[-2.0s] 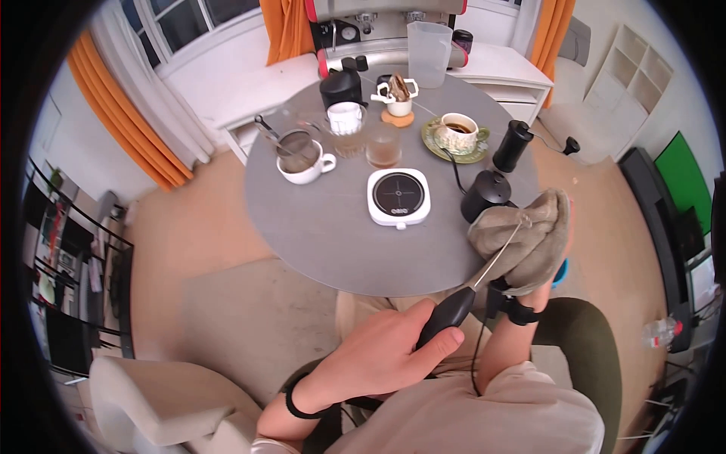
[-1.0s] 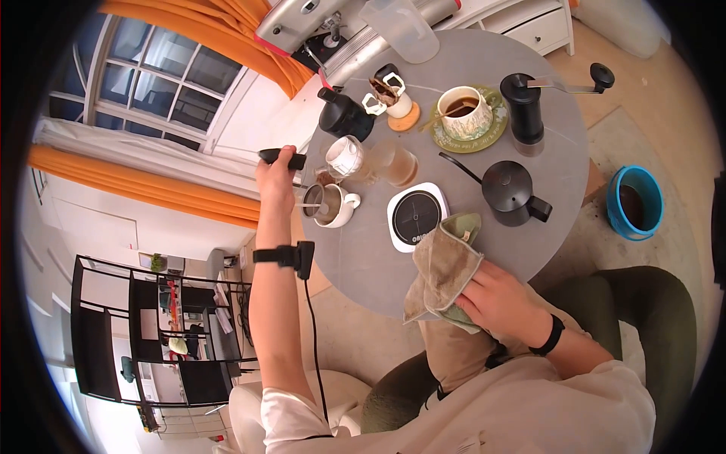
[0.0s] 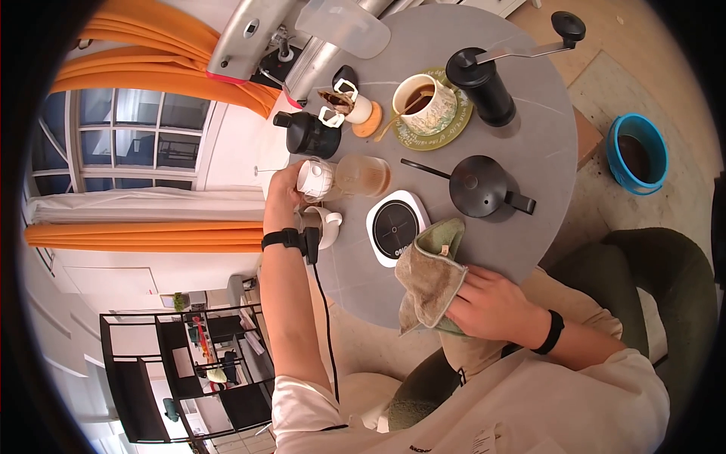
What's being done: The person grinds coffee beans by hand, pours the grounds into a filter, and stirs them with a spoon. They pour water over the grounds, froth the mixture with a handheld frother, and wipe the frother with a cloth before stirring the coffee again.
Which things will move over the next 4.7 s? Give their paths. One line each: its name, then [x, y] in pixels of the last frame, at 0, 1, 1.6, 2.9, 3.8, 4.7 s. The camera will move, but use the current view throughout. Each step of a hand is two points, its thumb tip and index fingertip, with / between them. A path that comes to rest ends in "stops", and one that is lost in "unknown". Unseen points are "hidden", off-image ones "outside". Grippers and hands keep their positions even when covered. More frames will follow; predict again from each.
beige and green cloth: [431, 276] [431, 277] [430, 278] [431, 275] [427, 272] [414, 288]
white drip coffee filter: [316, 177] [316, 177] [313, 171] [336, 162] [325, 169] [325, 169]
left hand: [307, 159]/[313, 163] [283, 170]/[283, 172] [330, 178]/[295, 169] [354, 172]/[311, 147] [433, 316]/[412, 287] [391, 325]/[381, 300]
right hand: [453, 309]/[449, 301] [448, 308]/[449, 302] [445, 310]/[448, 302] [446, 311]/[444, 300] [455, 311]/[440, 294] [478, 316]/[450, 319]

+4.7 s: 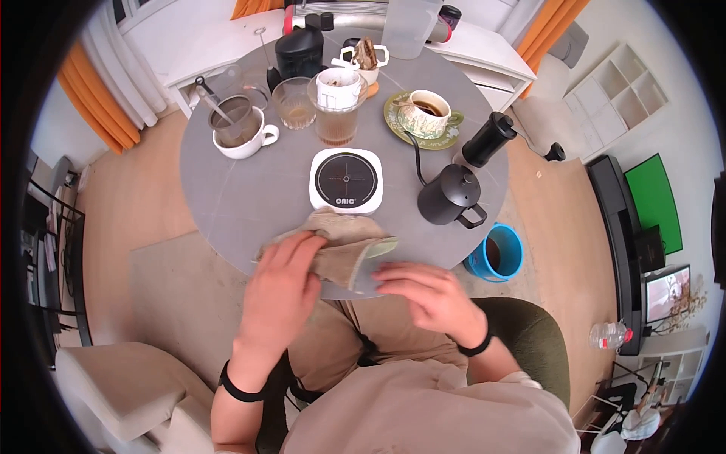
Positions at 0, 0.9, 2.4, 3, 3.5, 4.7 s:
beige and green cloth: [338, 247] [338, 226] stops
gold spoon: [388, 98] [388, 98] [405, 88] [404, 103] [414, 95] [406, 88]
left hand: [306, 277]/[318, 239] [396, 110]/[433, 91] [416, 90]/[401, 94] [410, 99]/[409, 115] [426, 95]/[406, 104] [419, 90]/[398, 99]
right hand: [413, 291]/[391, 285] [483, 254]/[492, 213] [487, 239]/[486, 232] [487, 241]/[484, 233] [488, 241]/[488, 234] [497, 234]/[495, 222]

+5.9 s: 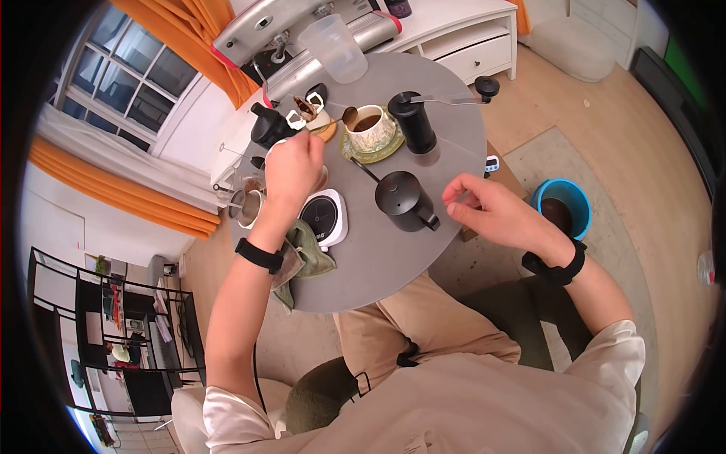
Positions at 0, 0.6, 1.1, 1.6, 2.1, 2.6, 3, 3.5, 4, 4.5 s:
gold spoon: [332, 123] [352, 131] [343, 123] [349, 130] [352, 132] [344, 125] [349, 128] [352, 131] [346, 121] [350, 130]
left hand: [314, 139]/[310, 149] [333, 142]/[341, 153] [314, 140]/[322, 148] [330, 144]/[318, 155] [330, 141]/[335, 149] [319, 142]/[322, 156] [332, 143]/[321, 153] [331, 139]/[336, 147] [319, 142]/[325, 154] [332, 143]/[322, 156]
right hand: [451, 209]/[449, 201] [446, 221]/[446, 216] [446, 225]/[447, 221] [446, 227]/[444, 221] [444, 230]/[444, 222] stops

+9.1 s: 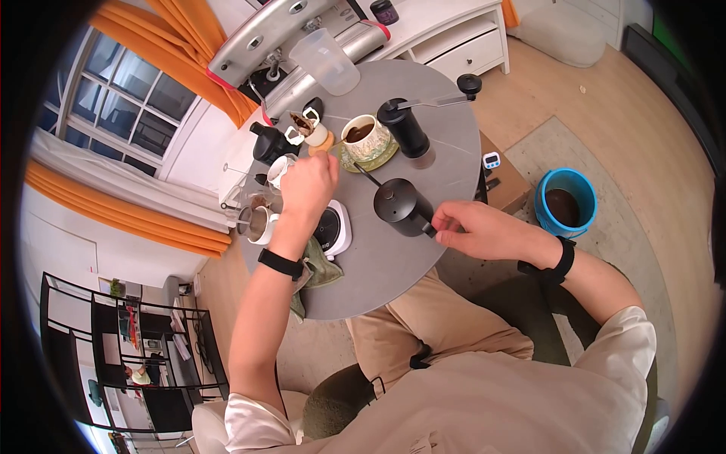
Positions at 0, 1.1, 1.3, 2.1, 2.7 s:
black hand coffee grinder: [405, 131] [405, 131] [405, 131] [340, 137] [320, 268]
black gooseneck kettle: [400, 207] [400, 207] [404, 209] [415, 195] [435, 156]
left hand: [330, 157]/[321, 170] [346, 147]/[321, 138] [388, 131]/[353, 105] [346, 122]/[314, 110] [321, 275]/[296, 255]
right hand: [439, 238]/[440, 230] [435, 241]/[432, 234] [435, 238]/[435, 231] [449, 215]/[448, 208] [466, 170]/[466, 177]

